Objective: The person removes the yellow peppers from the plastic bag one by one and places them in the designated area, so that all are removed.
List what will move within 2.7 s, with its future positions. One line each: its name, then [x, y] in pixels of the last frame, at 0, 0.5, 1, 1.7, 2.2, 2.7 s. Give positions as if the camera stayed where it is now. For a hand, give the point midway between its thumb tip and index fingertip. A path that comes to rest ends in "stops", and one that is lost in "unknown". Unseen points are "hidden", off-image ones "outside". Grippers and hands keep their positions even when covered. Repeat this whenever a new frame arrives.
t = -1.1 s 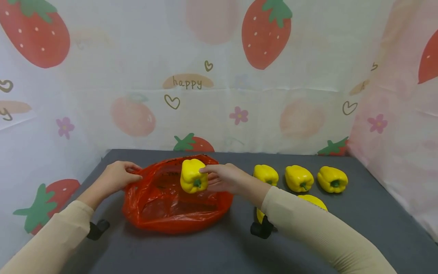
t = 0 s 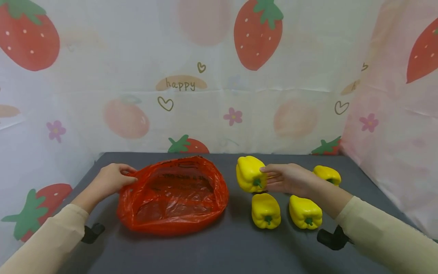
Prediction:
yellow bell pepper: [251, 174] [273, 173] [295, 178] [327, 185] [339, 197] [343, 209]
right hand: [256, 167] [276, 166] [298, 171] [329, 182] [341, 193] [343, 203]

